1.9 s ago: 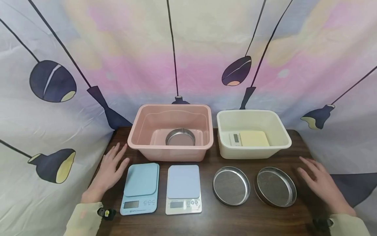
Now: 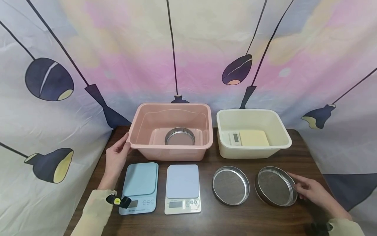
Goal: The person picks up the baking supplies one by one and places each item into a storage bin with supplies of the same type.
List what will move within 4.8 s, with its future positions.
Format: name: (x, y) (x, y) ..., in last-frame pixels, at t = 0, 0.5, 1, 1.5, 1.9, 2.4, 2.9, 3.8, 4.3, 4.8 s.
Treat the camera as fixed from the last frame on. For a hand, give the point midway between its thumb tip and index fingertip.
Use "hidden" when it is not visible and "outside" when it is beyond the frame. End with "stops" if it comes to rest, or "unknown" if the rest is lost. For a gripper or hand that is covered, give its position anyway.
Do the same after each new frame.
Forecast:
round metal sieve: (277, 186) (278, 183) (277, 182) (276, 180) (276, 179) (275, 175) (272, 166) (260, 150) (250, 142) (237, 137)
right hand: (288, 181) (290, 179) (288, 175) (287, 173) (287, 171) (286, 166) (284, 155) (271, 141) (262, 133) (248, 125)

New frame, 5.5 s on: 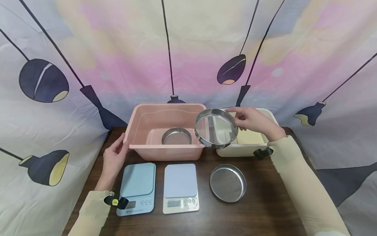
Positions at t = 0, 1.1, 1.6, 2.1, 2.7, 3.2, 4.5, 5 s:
round metal sieve: (216, 128) (197, 118) (188, 115) (177, 116) (172, 119) (173, 123) (176, 134) (176, 134)
right hand: (226, 117) (205, 106) (197, 105) (186, 106) (181, 110) (182, 114) (183, 116) (185, 115)

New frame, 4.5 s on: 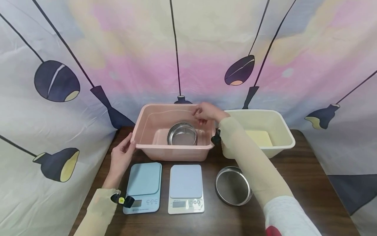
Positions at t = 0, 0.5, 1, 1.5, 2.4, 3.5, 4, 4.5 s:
right hand: (190, 117) (191, 116) (197, 116) (208, 121) (233, 143) (246, 173) (246, 178) (244, 179)

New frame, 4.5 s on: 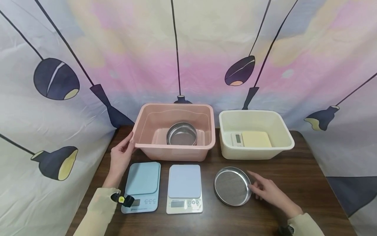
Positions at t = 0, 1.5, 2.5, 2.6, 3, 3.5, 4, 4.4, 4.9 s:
round metal sieve: (233, 186) (235, 187) (236, 180) (236, 179) (234, 172) (230, 164) (226, 155) (220, 144) (208, 132)
right hand: (243, 179) (245, 179) (247, 170) (247, 169) (244, 160) (240, 153) (236, 143) (230, 132) (218, 121)

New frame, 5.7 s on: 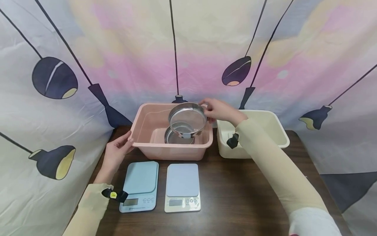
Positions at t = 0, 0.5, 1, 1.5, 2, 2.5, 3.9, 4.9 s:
round metal sieve: (188, 119) (181, 119) (177, 121) (178, 125) (178, 129) stops
right hand: (196, 109) (191, 110) (187, 113) (187, 117) (187, 120) (191, 119) (219, 125) (273, 139)

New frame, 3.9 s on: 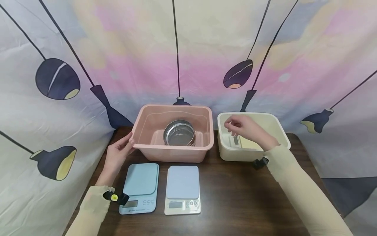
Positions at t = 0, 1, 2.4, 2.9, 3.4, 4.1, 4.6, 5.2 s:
white digital kitchen scale: (183, 189) (183, 189) (183, 189) (183, 189) (183, 190) (185, 190) (189, 189) (190, 188)
left hand: (128, 137) (130, 139) (129, 149) (154, 173) (166, 185) (169, 187) (172, 193) (171, 188)
right hand: (221, 127) (274, 142) (283, 144) stops

